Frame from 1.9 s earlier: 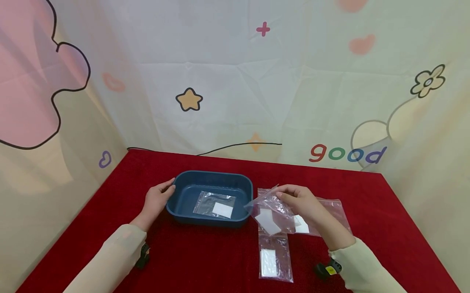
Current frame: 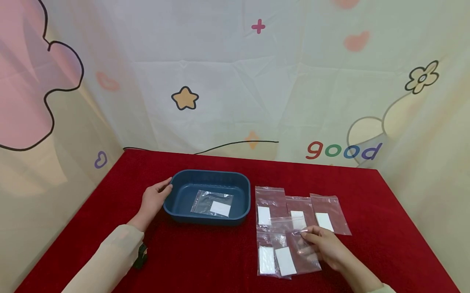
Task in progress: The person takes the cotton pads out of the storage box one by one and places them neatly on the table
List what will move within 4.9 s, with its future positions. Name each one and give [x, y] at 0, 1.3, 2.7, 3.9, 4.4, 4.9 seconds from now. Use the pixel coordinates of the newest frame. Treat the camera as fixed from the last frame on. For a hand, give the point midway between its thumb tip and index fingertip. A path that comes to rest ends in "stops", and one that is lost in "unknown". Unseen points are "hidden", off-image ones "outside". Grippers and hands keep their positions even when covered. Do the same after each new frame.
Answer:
large clear zip bag with white cotton pad: [295, 247] [315, 264] [312, 265] [306, 265] stops
right hand: [298, 230] [319, 247] [318, 247] [313, 220] [291, 197] [274, 181]

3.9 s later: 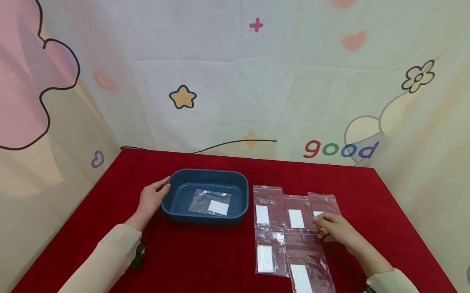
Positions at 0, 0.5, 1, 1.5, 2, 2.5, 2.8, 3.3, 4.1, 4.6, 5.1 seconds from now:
right hand: [311, 219] [289, 196] [272, 180] [253, 168] [236, 167] [224, 170] [219, 171] [213, 178] [214, 187] [212, 194] [211, 192]

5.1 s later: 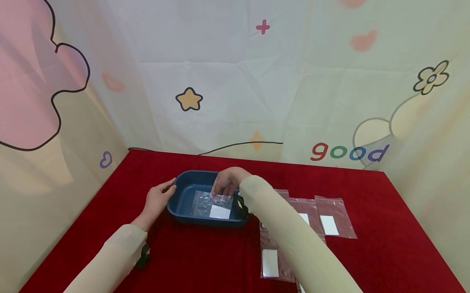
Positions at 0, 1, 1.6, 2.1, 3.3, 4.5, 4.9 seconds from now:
small clear zip bag with white cotton pad: [212, 205] [217, 192] [217, 188] [222, 189] [236, 200] [282, 226] [296, 235]
right hand: [217, 193] [219, 180] [221, 176] [225, 177] [244, 188] [287, 217] [301, 224]

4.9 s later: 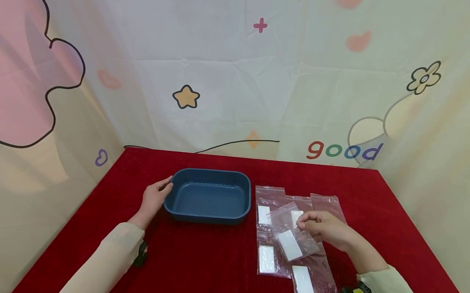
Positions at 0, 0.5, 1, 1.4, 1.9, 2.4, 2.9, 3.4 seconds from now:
small clear zip bag with white cotton pad: [292, 232] [310, 238] [323, 245] [332, 248] [343, 252] [345, 254] stops
right hand: [297, 221] [313, 227] [324, 233] [334, 238] [344, 242] stops

